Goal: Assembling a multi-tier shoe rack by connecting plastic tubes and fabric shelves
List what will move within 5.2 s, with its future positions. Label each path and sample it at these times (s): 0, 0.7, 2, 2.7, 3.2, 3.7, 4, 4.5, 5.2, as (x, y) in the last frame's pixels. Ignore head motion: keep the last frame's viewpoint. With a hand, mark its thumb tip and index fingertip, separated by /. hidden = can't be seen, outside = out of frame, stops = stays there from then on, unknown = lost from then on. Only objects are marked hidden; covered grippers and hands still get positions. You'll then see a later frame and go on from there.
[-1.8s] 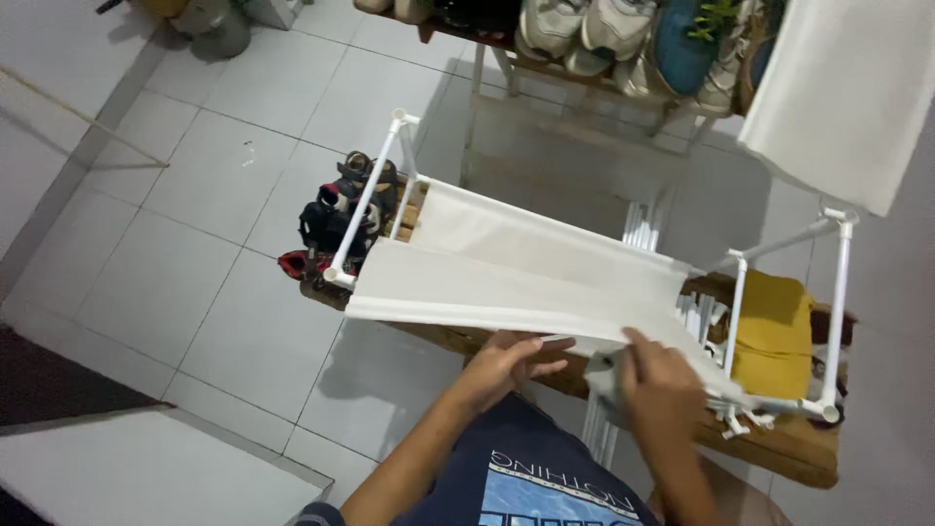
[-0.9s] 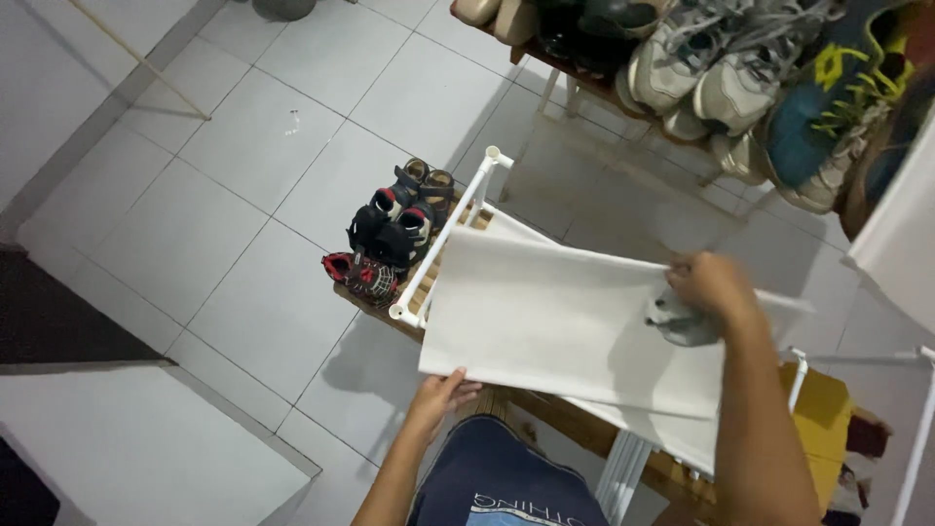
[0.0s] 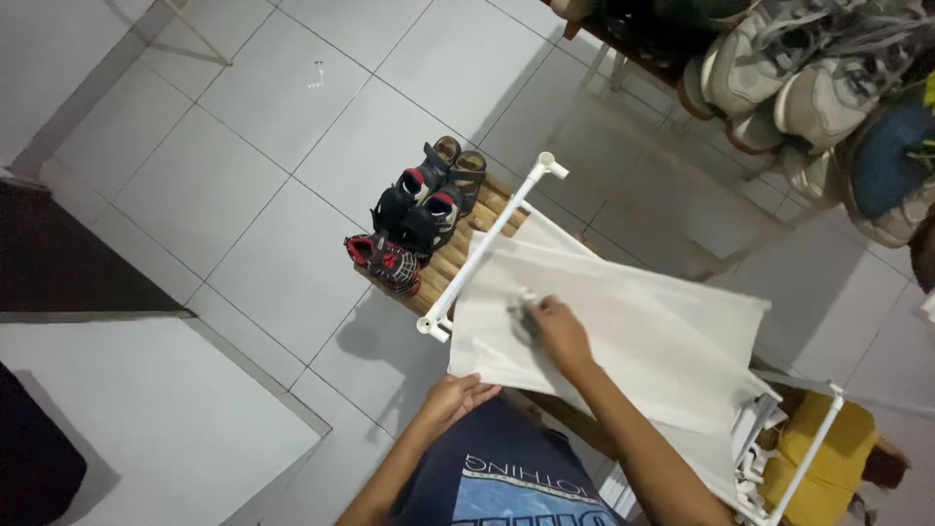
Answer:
white fabric shelf panel: (606, 333) (603, 340) (607, 358) (593, 354) (579, 347) (581, 354) (576, 359) (576, 389) (556, 403)
grey wiping cloth: (526, 314) (486, 293) (508, 340) (527, 356) (716, 405) (586, 397) (742, 508) (592, 418) (543, 387)
left hand: (483, 377)/(486, 359) (473, 375)/(480, 365) (500, 373)/(506, 365) (532, 387)/(534, 391) (512, 384)/(512, 378) (530, 386)/(548, 395) (533, 397)/(541, 393) (530, 429)/(539, 429) (505, 448)/(511, 439)
right hand: (525, 301)/(536, 321) (483, 301)/(477, 285) (513, 337)/(523, 345) (522, 352)/(534, 342) (728, 399)/(742, 399) (583, 414)/(582, 408) outside/(742, 505) (590, 415)/(599, 400) (543, 404)/(538, 394)

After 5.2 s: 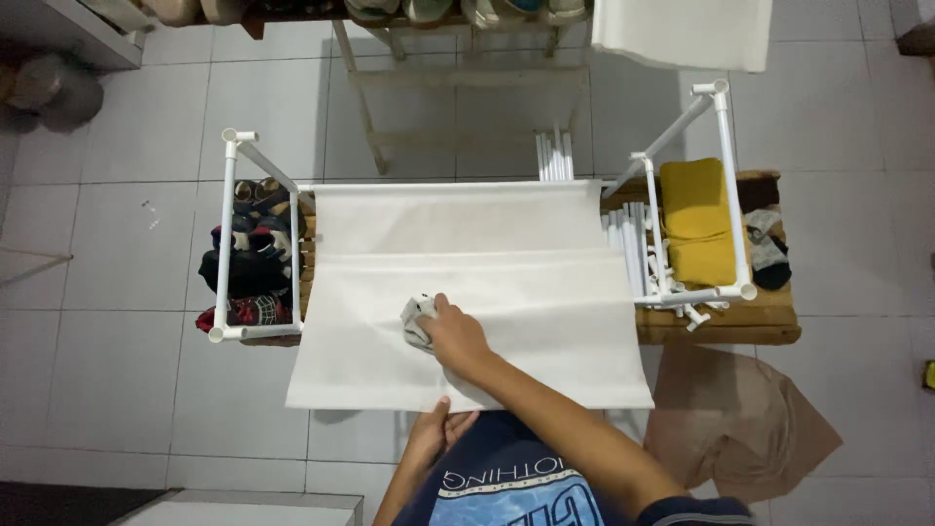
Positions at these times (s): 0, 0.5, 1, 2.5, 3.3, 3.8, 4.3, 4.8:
white fabric shelf panel: (470, 330) (462, 335) (464, 340) (536, 296) (606, 247) (847, 14) outside outside
grey wiping cloth: (419, 321) (613, 294) (430, 305) (743, 476) (778, 428) outside (818, 88) (680, 96)
left hand: (447, 396)/(456, 386) (440, 401)/(453, 396) (436, 406)/(450, 400) (431, 308)/(442, 282) (409, 232)/(427, 225) outside outside (366, 127)/(399, 124)
right hand: (426, 335)/(422, 331) (626, 313)/(618, 286) (427, 312)/(433, 289) (720, 375)/(691, 365) (750, 325)/(730, 320) outside (865, 6)/outside (698, 43)/(675, 84)

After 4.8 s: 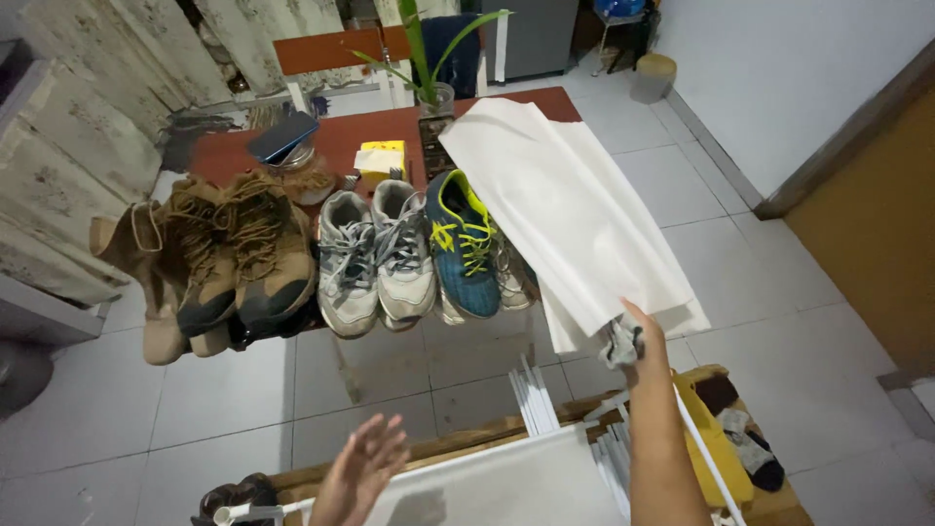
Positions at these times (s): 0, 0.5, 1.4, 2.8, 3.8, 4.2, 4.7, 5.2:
white fabric shelf panel: (562, 216) (568, 220) (567, 312) stops
grey wiping cloth: (621, 342) (615, 362) outside outside stops
left hand: (352, 435)/(382, 418) (353, 483)/(379, 464) outside outside outside outside outside (327, 424)/(339, 445)
right hand: (619, 296)/(611, 322) (639, 313)/(610, 333) (653, 451)/(634, 447) outside outside outside (299, 494)/(277, 496) (300, 504)/(292, 520)

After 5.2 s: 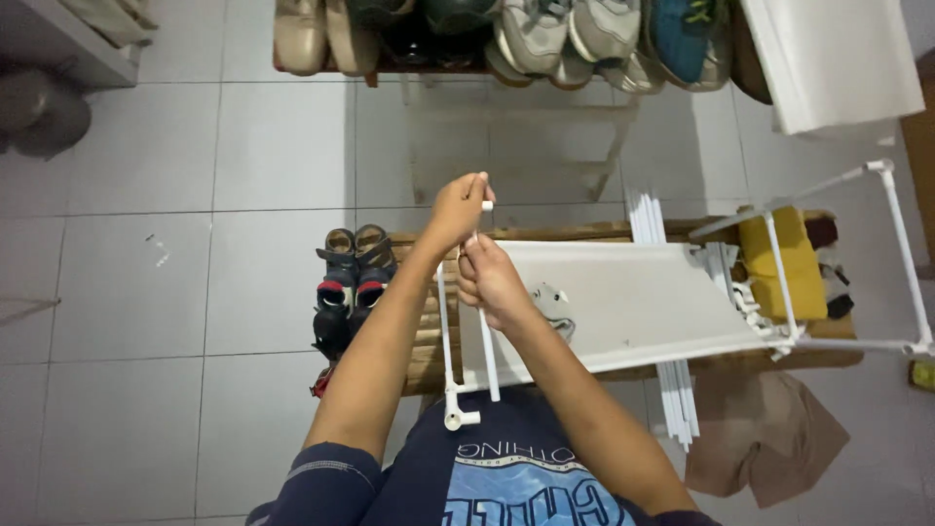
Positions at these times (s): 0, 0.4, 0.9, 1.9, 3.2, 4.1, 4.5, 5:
grey wiping cloth: (551, 311) (551, 311) (551, 311) (539, 310) (620, 320) (717, 332) (860, 256) (763, 238)
short white plastic tube: (485, 314) (505, 352) (575, 345) (559, 278) (624, 286) (725, 300) (761, 322) (746, 186)
left hand: (483, 174)/(490, 198) (480, 171)/(486, 189) (493, 183)/(490, 171) (521, 332)/(541, 333) (574, 368)/(562, 396) (668, 365)/(644, 393) (706, 346)/(683, 381) (670, 282)/(665, 262)
right hand: (467, 237)/(462, 249) (481, 285)/(465, 293) (606, 280)/(585, 279) (557, 307)/(555, 303) (639, 293)/(622, 295) (733, 327)/(740, 306) (874, 252)/(839, 248) (759, 288)/(766, 257)

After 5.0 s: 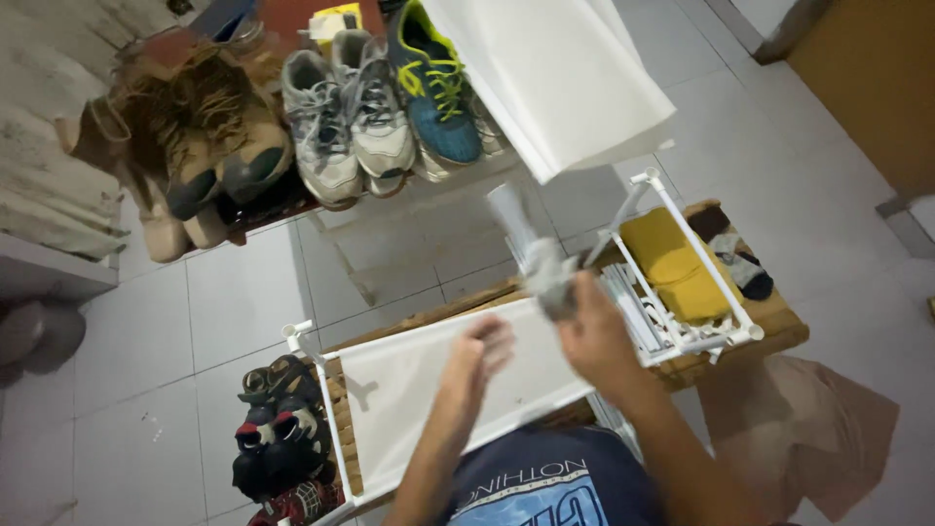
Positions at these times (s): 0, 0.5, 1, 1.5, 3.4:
grey wiping cloth: (552, 278) (545, 395) (651, 430) (705, 458) hidden
short white plastic tube: (523, 237) (496, 379) (599, 399) (691, 422) hidden
left hand: (477, 346)/(494, 321) (411, 299)/(424, 363) (553, 328)/(550, 389) (724, 392)/(727, 386) outside
right hand: (570, 322)/(562, 294) (550, 401)/(553, 388) (636, 434)/(616, 417) (698, 468)/(687, 450) unknown

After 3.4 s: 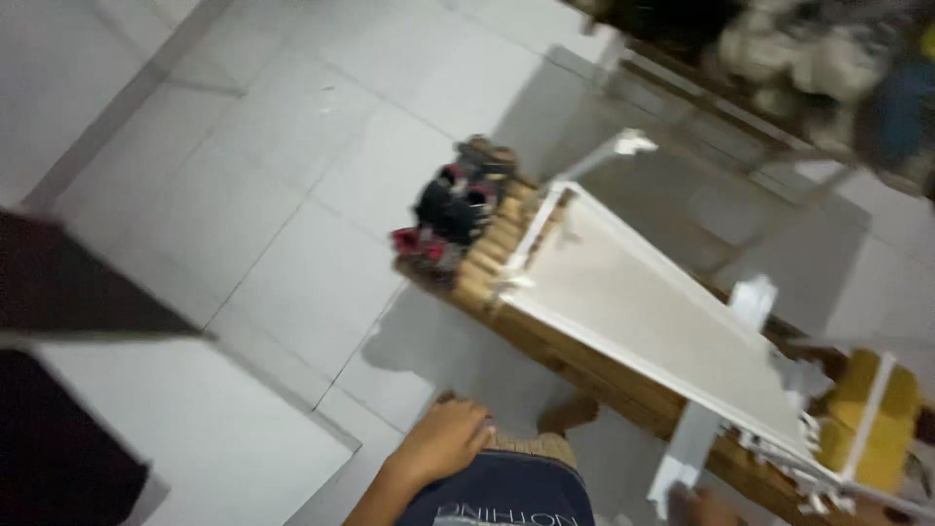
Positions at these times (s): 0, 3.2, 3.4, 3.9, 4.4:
left hand: (494, 434)/(484, 428) outside outside unknown

